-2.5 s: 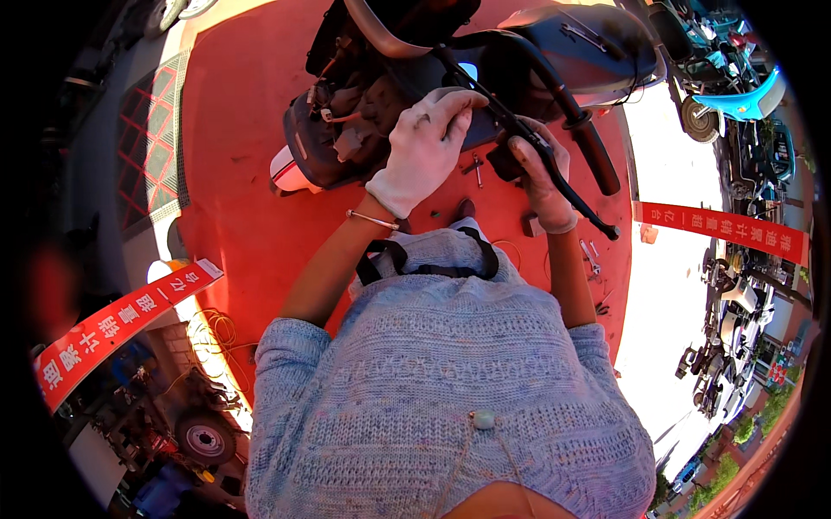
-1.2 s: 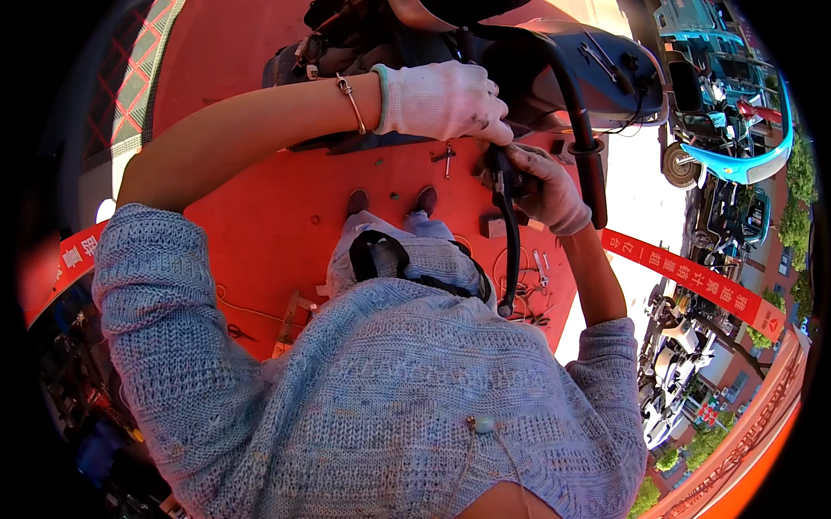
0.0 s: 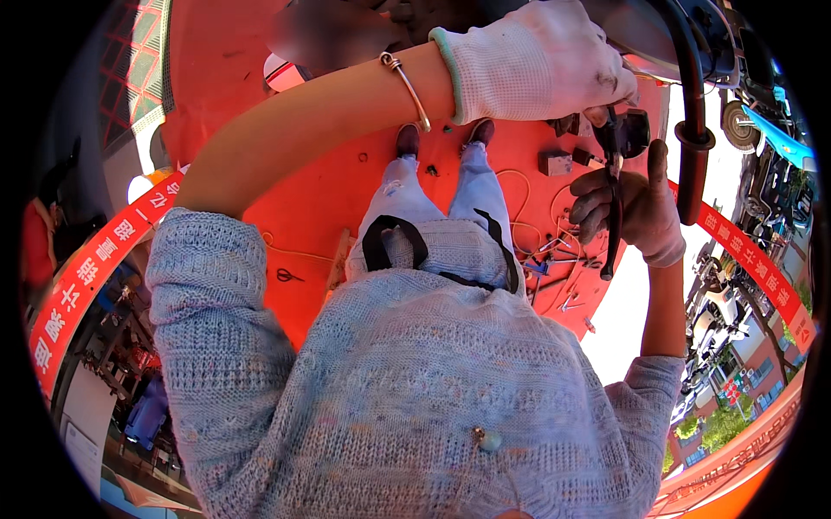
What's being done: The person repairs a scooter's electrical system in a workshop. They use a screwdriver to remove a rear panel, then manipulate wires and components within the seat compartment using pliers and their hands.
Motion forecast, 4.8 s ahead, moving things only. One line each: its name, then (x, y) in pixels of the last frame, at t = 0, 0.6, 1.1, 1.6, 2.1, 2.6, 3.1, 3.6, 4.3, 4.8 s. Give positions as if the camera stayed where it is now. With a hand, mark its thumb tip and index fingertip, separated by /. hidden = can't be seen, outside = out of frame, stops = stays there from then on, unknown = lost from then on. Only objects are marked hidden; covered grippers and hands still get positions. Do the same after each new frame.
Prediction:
black brake lever assembly with cable: (615, 149) (603, 145) (611, 136) (664, 133) (631, 135) (632, 153) (630, 173) (616, 192) (632, 180) (645, 179)
left hand: (596, 89)/(595, 79) (568, 99)/(588, 92) (595, 90)/(598, 77) (633, 80)/(636, 64) (618, 83)/(630, 78) (611, 94)/(626, 91) (590, 84)/(610, 84) (609, 127)/(611, 123) (633, 117)/(634, 120) (638, 132)/(659, 127)
right hand: (667, 131)/(574, 166) (668, 160)/(605, 95) (589, 144)/(621, 80) (619, 118)/(617, 88) (586, 105)/(583, 97) (596, 122)/(585, 112) (596, 160)/(594, 145) (586, 172)/(602, 154) (596, 163)/(597, 149) (605, 140)/(610, 110)

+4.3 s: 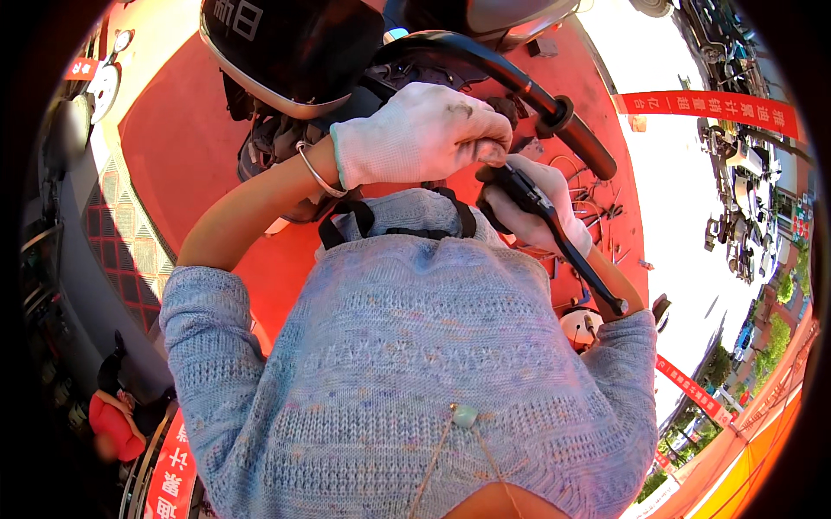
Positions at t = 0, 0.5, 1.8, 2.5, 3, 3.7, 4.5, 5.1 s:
left hand: (489, 150)/(493, 148) (489, 169)/(502, 150) (488, 165)/(503, 149) (483, 170)/(497, 154) (487, 176)/(499, 158) (473, 156)/(487, 145) (502, 155)/(506, 146) (494, 160)/(500, 162)
right hand: (492, 196)/(487, 185) (477, 187)/(470, 159) (477, 191)/(472, 169) (476, 186)/(484, 165) (469, 180)/(479, 163) (480, 183)/(489, 154) (504, 188)/(506, 169) (489, 204)/(496, 203)

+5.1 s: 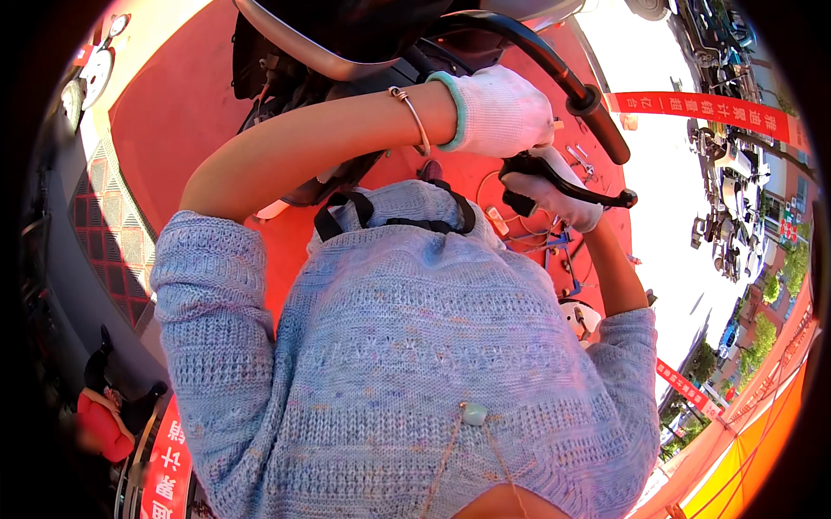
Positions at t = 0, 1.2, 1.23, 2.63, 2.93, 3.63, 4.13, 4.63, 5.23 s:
black brake lever assembly with cable: (535, 173) (534, 175) (532, 173) (516, 169) (511, 194) (552, 163) (548, 136) (533, 147) (506, 194)
left hand: (515, 139)/(520, 142) (413, 148)/(418, 144) (406, 145)/(412, 141) (322, 78)/(310, 69) (349, 53)/(333, 38) (325, 53)/(309, 36) (395, 94)/(383, 82) (326, 69)/(320, 62) (353, 39)/(337, 38)
right hand: (507, 182)/(512, 183) (514, 170)/(503, 135) (512, 171)/(502, 136) (495, 164)/(476, 154) (484, 181)/(489, 135) (544, 149)/(514, 111) (530, 123)/(512, 78) (508, 150)/(489, 114) (475, 194)/(469, 147)

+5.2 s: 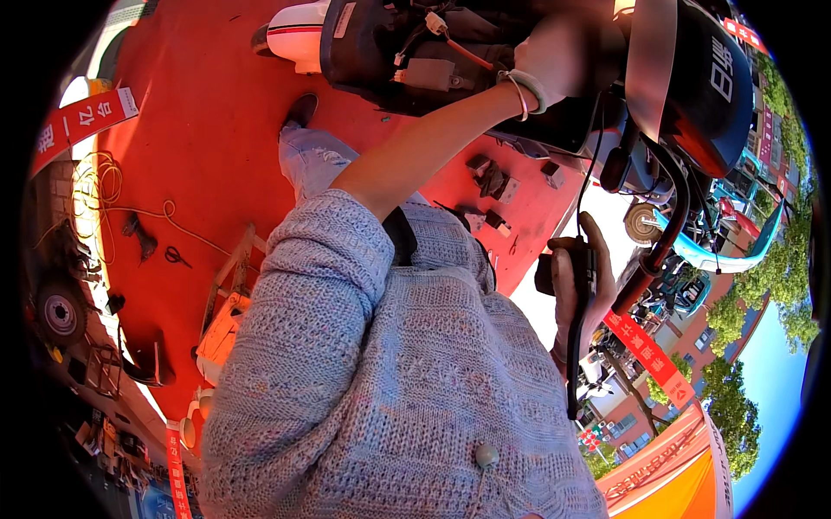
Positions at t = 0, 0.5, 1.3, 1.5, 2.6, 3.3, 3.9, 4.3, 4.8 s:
black brake lever assembly with cable: (578, 270) (549, 243) (502, 161) (491, 146) stops
left hand: (580, 61)/(571, 43) (596, 134)/(588, 150) (567, 125)/(559, 123) (533, 65)/(534, 59) (562, 64)/(555, 52) (576, 74)/(560, 64) (548, 63)/(548, 60) (544, 60)/(547, 56) (550, 66)/(546, 57)
right hand: (564, 249)/(588, 216) (513, 241)/(540, 195) (615, 126)/(608, 130) (616, 116)/(614, 117) (609, 95)/(610, 92) (602, 93)/(611, 92) (589, 135)/(597, 100) (598, 136)/(597, 105) (585, 136)/(587, 125)

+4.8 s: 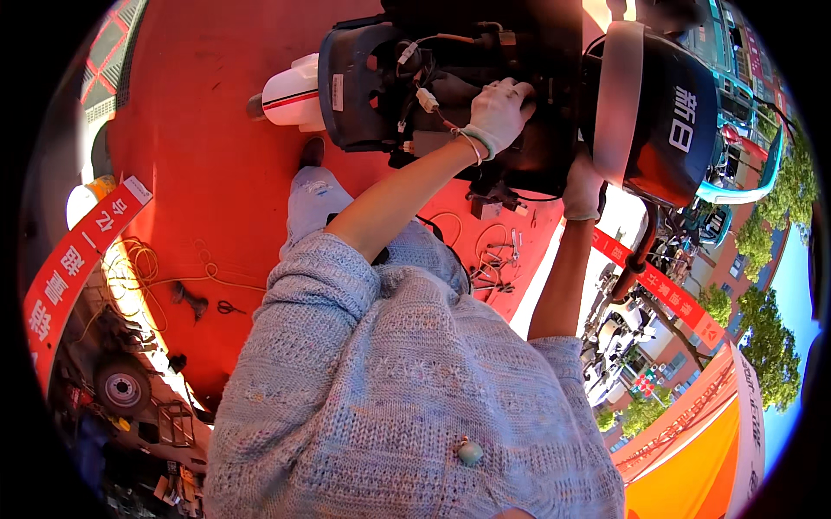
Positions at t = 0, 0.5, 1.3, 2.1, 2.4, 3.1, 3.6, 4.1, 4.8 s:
utility knife: hidden hidden hidden hidden hidden (625, 108) (631, 127) (533, 238) (534, 100)
left hand: (532, 102)/(527, 93) (504, 77)/(498, 61) unknown
right hand: (573, 153)/(573, 141) (546, 247)/(547, 237) (587, 133)/(590, 123) (545, 175)/(541, 170) (554, 178)/(551, 173) (627, 104)/(626, 101) (624, 127)/(623, 122) (536, 240)/(527, 241) (528, 107)/(516, 105)

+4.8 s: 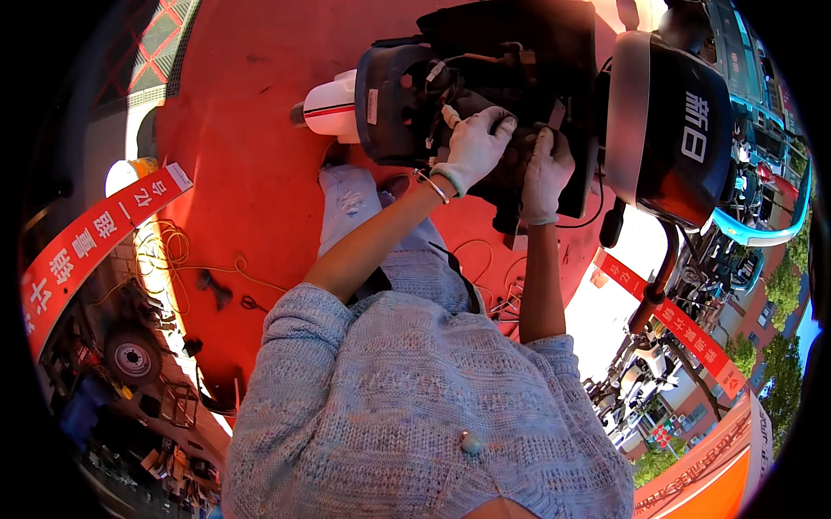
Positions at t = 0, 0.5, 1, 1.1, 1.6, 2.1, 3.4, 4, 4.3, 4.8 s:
utility knife: (554, 123) (565, 153) (563, 143) (563, 143) (566, 144) (568, 144) hidden hidden hidden hidden
left hand: (511, 120)/(505, 116) (557, 100)/(564, 96) (555, 114)/(560, 102) (550, 116)/(556, 105) (553, 116)/(559, 107) (550, 119)/(558, 109) (546, 120)/(553, 109) stops
right hand: (548, 130)/(536, 129) (557, 155)/(548, 156) (560, 128)/(560, 135) (560, 127)/(561, 134) (562, 129)/(569, 133) (563, 130)/(569, 136) (565, 113)/(566, 121) (565, 109)/(563, 122) stops

